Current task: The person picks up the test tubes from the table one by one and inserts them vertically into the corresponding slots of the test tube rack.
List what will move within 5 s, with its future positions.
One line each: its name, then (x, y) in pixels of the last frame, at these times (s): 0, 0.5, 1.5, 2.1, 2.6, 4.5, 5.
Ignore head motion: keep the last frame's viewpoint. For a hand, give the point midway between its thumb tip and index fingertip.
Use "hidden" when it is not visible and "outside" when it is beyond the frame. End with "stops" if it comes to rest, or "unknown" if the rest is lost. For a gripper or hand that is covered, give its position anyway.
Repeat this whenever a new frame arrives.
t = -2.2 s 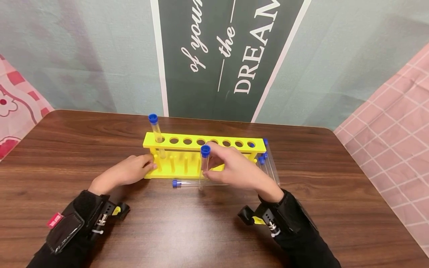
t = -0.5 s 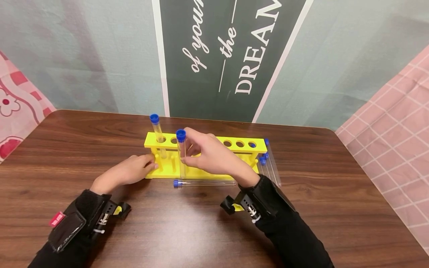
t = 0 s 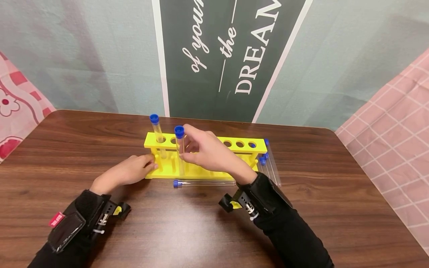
clear test tube with blue cap: (181, 152) (181, 147) (179, 137) (178, 128) (177, 121) (176, 115) (176, 125)
right hand: (182, 150) (182, 145) (182, 135) (180, 127) (179, 120) (177, 113) (177, 122)

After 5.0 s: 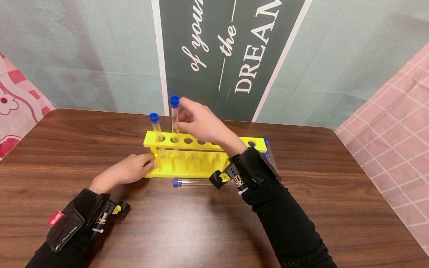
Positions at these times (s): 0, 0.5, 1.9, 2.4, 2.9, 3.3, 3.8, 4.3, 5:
clear test tube with blue cap: (175, 124) (175, 131) (175, 136) stops
right hand: (177, 121) (178, 127) (180, 134) (179, 132) (186, 133) (190, 139) (192, 147) (193, 157) (193, 175)

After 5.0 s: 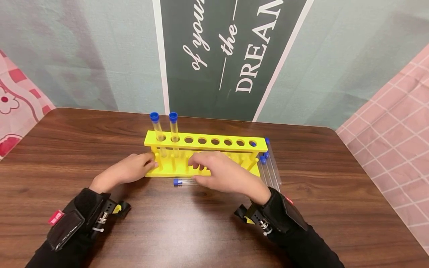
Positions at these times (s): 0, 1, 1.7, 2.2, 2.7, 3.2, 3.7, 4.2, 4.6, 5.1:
clear test tube with blue cap: (192, 182) (192, 182) (204, 182) (204, 183) (205, 183) (206, 183) (206, 184) (207, 182) (206, 179) (204, 177)
right hand: (194, 174) (196, 184) (193, 184) (193, 185) (194, 186) (194, 186) (194, 186) (194, 185) (198, 180) (197, 177)

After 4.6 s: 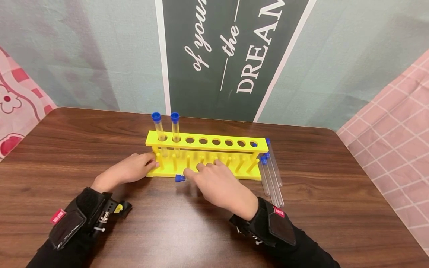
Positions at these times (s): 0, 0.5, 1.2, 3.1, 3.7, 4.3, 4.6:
clear test tube with blue cap: (207, 179) (205, 177) (201, 171) (205, 166) (203, 165) (201, 163) (201, 157)
right hand: (199, 180) (198, 177) (201, 170) (210, 165) (208, 165) (205, 161) (204, 155)

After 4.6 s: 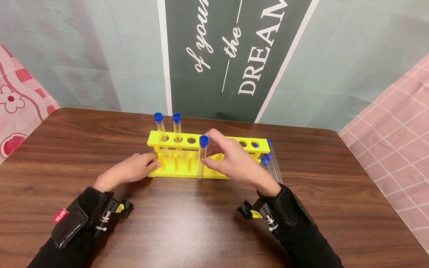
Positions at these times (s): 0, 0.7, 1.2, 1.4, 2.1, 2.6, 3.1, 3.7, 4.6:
clear test tube with blue cap: (202, 158) (201, 151) (201, 143) (201, 140) (199, 129) (199, 122) (198, 118) (198, 116) (196, 123)
right hand: (205, 156) (205, 147) (205, 139) (204, 136) (203, 124) (203, 117) (202, 112) (202, 111) (200, 115)

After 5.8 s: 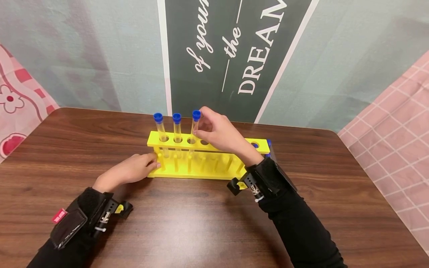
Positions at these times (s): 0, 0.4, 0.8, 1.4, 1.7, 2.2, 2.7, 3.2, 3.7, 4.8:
right hand: (197, 129) (197, 131) (197, 132) (198, 132) (199, 133) (208, 135) (219, 142) (238, 151) (261, 153) (284, 146)

